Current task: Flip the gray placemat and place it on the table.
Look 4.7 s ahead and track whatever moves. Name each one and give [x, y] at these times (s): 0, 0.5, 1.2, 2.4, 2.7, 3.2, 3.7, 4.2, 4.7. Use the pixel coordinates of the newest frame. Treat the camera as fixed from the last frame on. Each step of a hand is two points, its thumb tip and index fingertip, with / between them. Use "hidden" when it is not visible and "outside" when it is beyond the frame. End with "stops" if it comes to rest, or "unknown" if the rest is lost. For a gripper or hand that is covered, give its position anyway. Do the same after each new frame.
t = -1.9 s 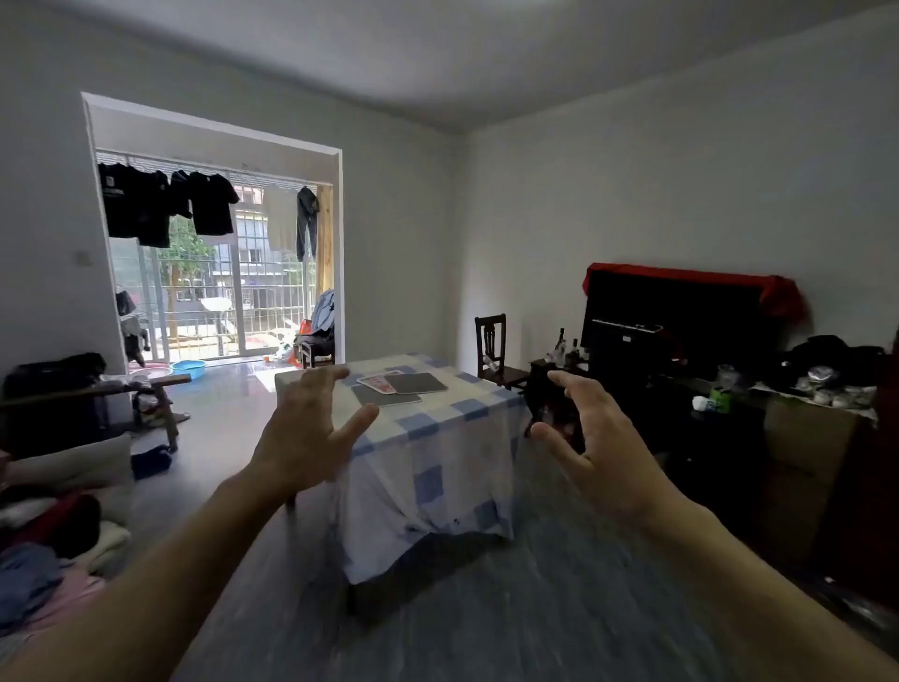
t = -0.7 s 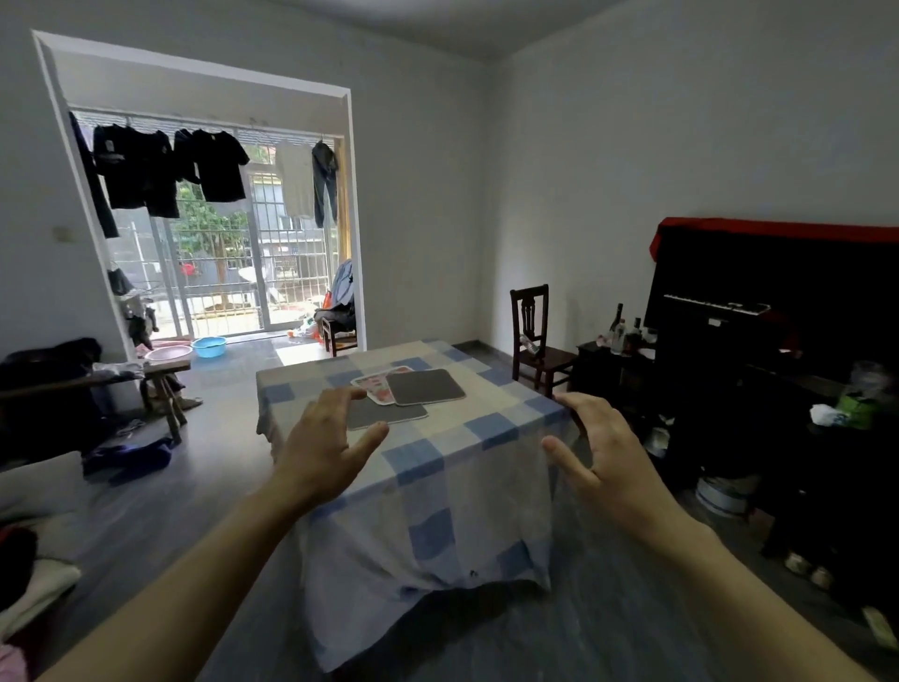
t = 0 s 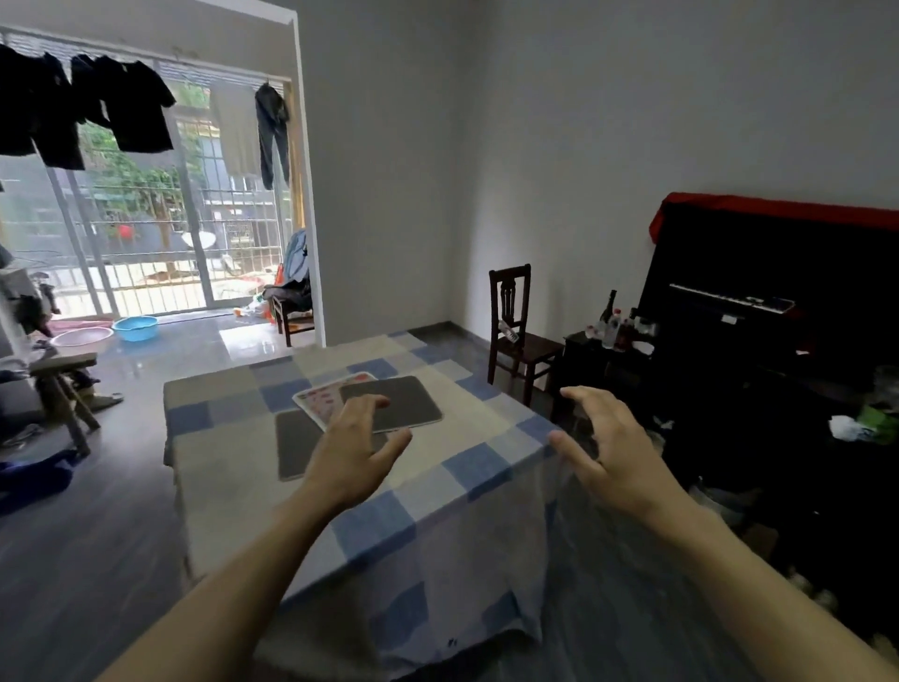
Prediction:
left hand: [408, 429]/[389, 399] [533, 358]/[516, 340] [580, 311]/[565, 301] [519, 278]/[505, 273] [479, 271]/[465, 267] [434, 291]/[420, 290] [438, 312]/[429, 311] [441, 347]/[432, 348] [437, 379]/[424, 381]
right hand: [549, 430]/[562, 385] [625, 355]/[628, 333] [644, 307]/[645, 295] [543, 268]/[537, 261] [504, 267]/[497, 260] [444, 275]/[433, 272] [430, 290]/[416, 289] [428, 324]/[414, 322] [424, 364]/[409, 364]

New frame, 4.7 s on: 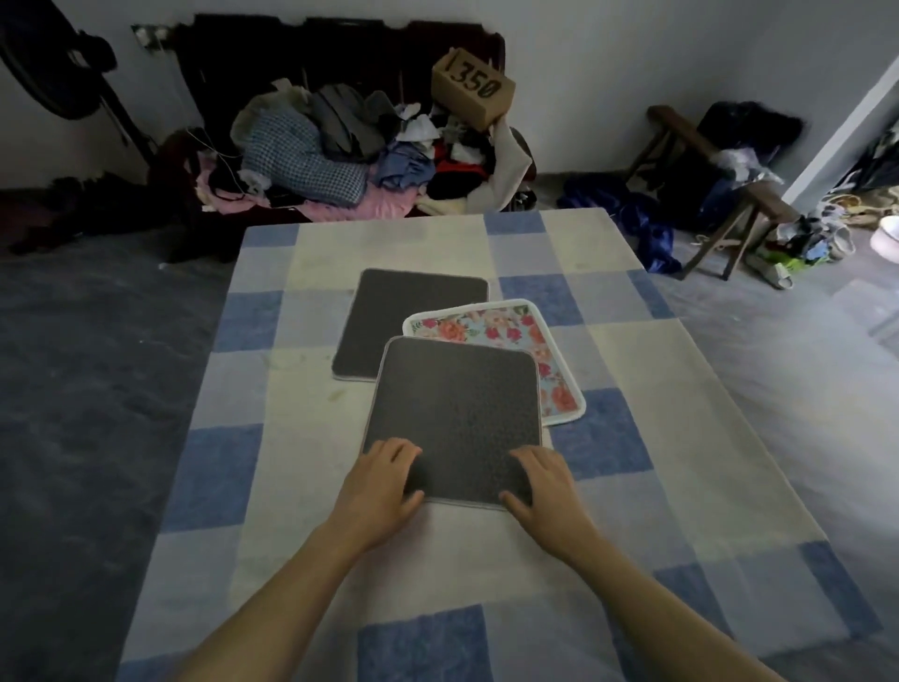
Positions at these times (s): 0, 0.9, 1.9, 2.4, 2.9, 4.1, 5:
gray-backed placemat with wildflower BEAUTIFUL print: [457, 418] [450, 399] [468, 394] [486, 484] [536, 563] [489, 523] [482, 517]
left hand: [423, 493]/[421, 453] [400, 469]/[399, 475] [388, 388]/[386, 360] [414, 447]/[417, 432] [480, 568]/[481, 552] [403, 479]/[425, 452] [427, 439]/[424, 418]
right hand: [500, 493]/[511, 454] [514, 484]/[509, 473] [548, 380]/[545, 374] [617, 440]/[611, 439] [714, 526]/[704, 521] [556, 433]/[546, 424] [515, 437]/[515, 406]

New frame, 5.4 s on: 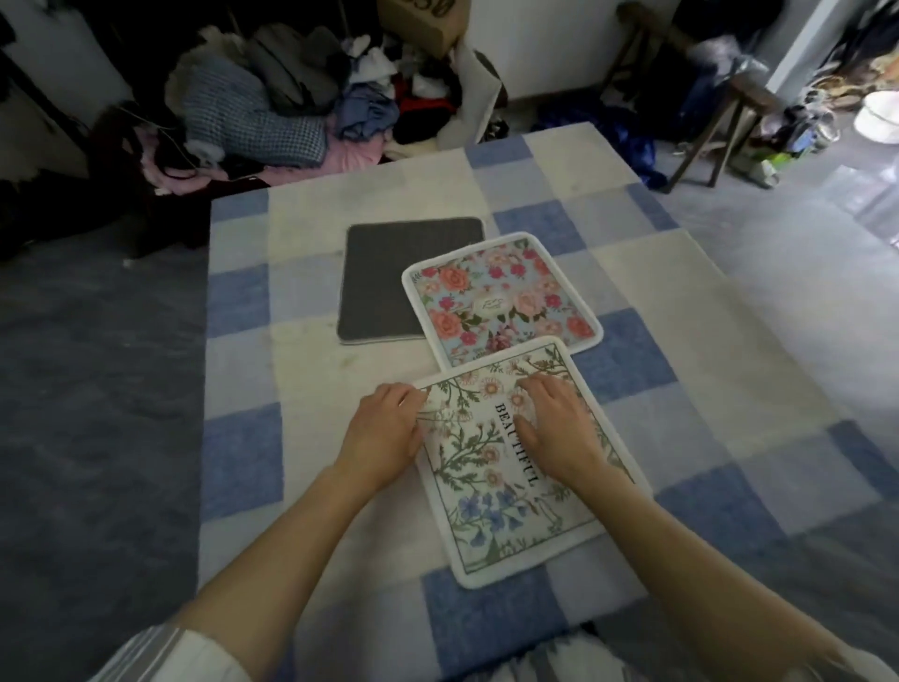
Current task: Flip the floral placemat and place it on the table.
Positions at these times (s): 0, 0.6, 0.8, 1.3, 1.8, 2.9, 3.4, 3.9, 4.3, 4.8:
gray-backed placemat with wildflower BEAUTIFUL print: [514, 447] [511, 451] [514, 445] [511, 439] [535, 434] [527, 435] [554, 479] [558, 520] [550, 517] [543, 508]
left hand: [417, 427]/[422, 395] [414, 478]/[431, 448] [416, 483]/[449, 443] [416, 474]/[438, 465] [426, 451]/[435, 444] [464, 536]/[477, 521] [527, 589]/[529, 564] [524, 652]/[527, 630] [523, 642]/[517, 625] [503, 657]/[473, 596]
right hand: [517, 415]/[523, 380] [451, 508]/[471, 483] [427, 537]/[466, 489] [446, 524]/[452, 509] [502, 540]/[495, 533] [588, 531]/[576, 510] [640, 546]/[631, 542] [642, 596]/[639, 593] [646, 607]/[644, 576] [651, 592]/[642, 537]

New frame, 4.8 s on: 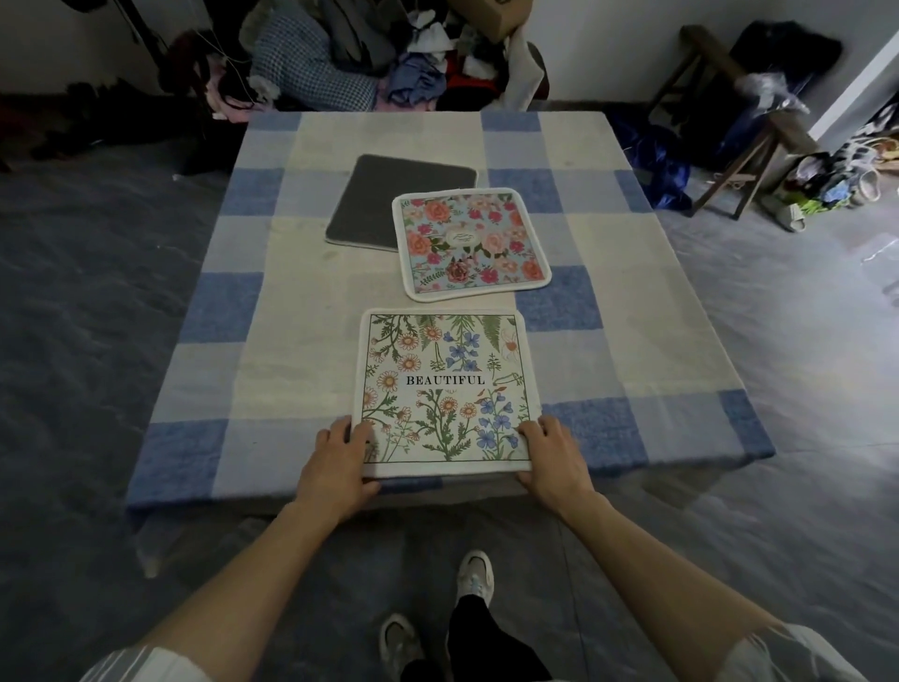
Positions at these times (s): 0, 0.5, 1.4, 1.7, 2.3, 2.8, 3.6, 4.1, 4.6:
left hand: [381, 485]/[370, 434] [386, 482]/[380, 440] [378, 337]/[371, 321] [376, 308]/[372, 297] [372, 315]/[376, 308] [375, 303]/[375, 303] [396, 320]/[389, 303] [406, 284]/[398, 265] [458, 265]/[446, 242]
right hand: [515, 468]/[521, 427] [520, 465]/[528, 422] [499, 355]/[508, 328] [498, 328]/[507, 305] [505, 318]/[505, 303] [517, 302]/[508, 297] [493, 320]/[503, 297] [500, 287]/[513, 266] [542, 266]/[553, 246]

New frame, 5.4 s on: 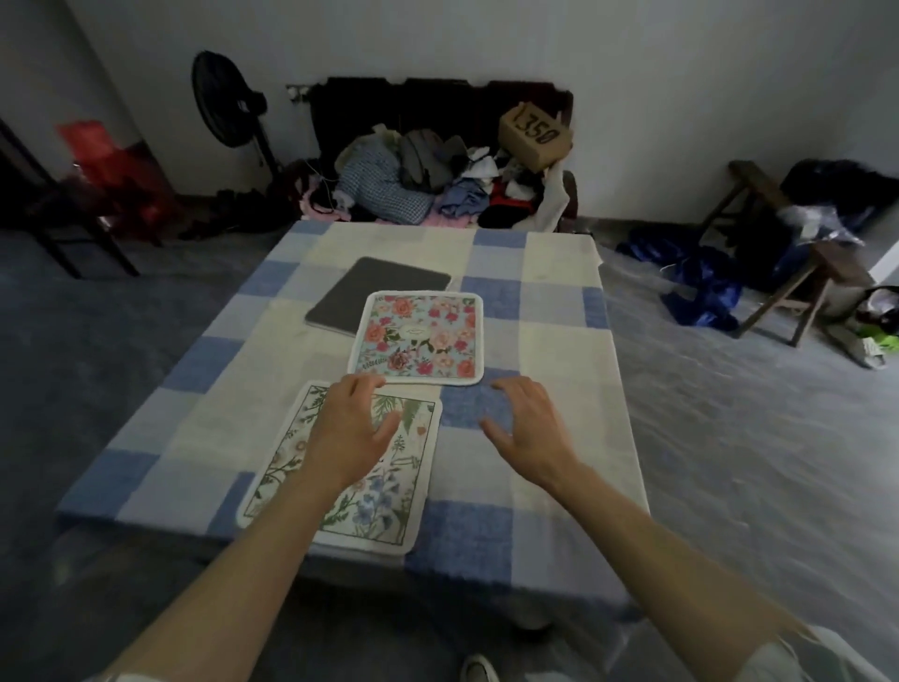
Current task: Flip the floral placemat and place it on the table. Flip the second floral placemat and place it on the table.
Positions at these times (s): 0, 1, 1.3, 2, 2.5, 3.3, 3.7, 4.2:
left hand: [397, 412]/[382, 380] [611, 536]/[576, 496] [711, 506]/[675, 471] [673, 347]/[642, 336] [636, 305]/[609, 302] [538, 320]/[516, 317] [498, 336]/[479, 338] [482, 338]/[462, 339]
right hand: [484, 417]/[493, 386] [719, 522]/[721, 476] [820, 473]/[822, 438] [740, 324]/[737, 297] [681, 269]/[669, 253] [571, 268]/[554, 255] [523, 277]/[504, 266] [496, 297]/[475, 290]

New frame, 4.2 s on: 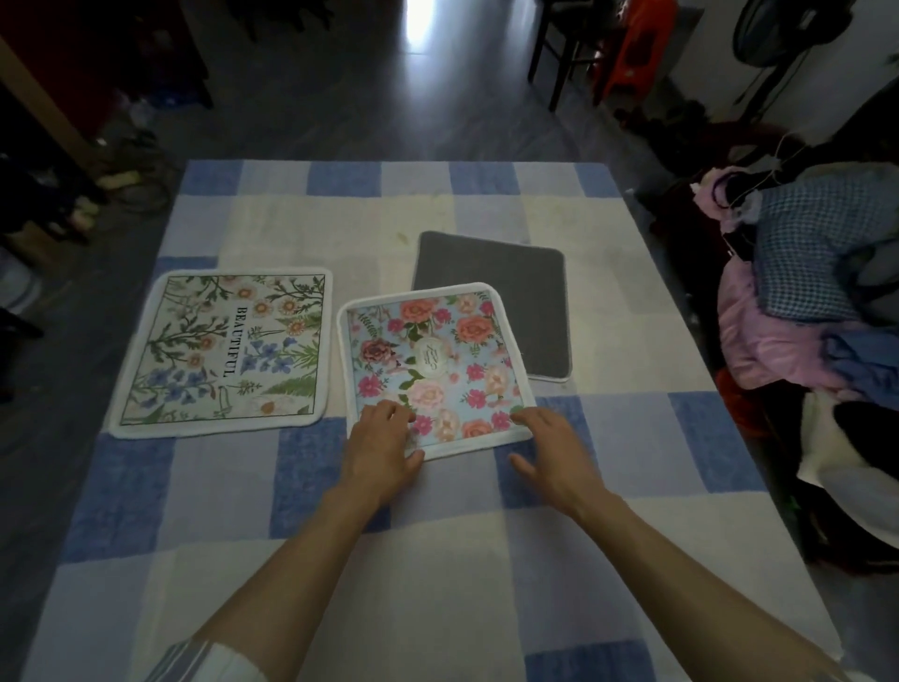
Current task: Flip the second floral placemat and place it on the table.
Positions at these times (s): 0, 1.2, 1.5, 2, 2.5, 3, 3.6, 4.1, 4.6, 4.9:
light blue placemat with pink roses: [431, 360] [426, 367] [437, 395] [497, 455] [464, 507] [423, 499] [422, 502] [421, 500] [420, 510] [435, 527]
left hand: [421, 453]/[411, 422] [417, 453]/[420, 455] [408, 488]/[420, 477] [451, 564]/[463, 552] [379, 617]/[396, 596] [303, 595]/[314, 580] [458, 661]/[436, 636] [431, 670]/[436, 654] outside/[412, 658] outside/[394, 654]
right hand: [510, 457]/[512, 417] [520, 450]/[517, 440] [521, 487]/[518, 480] [562, 581]/[561, 570] [546, 646]/[550, 642] [505, 664]/[499, 634] [530, 605]/[521, 580] [514, 585]/[504, 568] [532, 587]/[525, 575] [525, 643]/[521, 633]

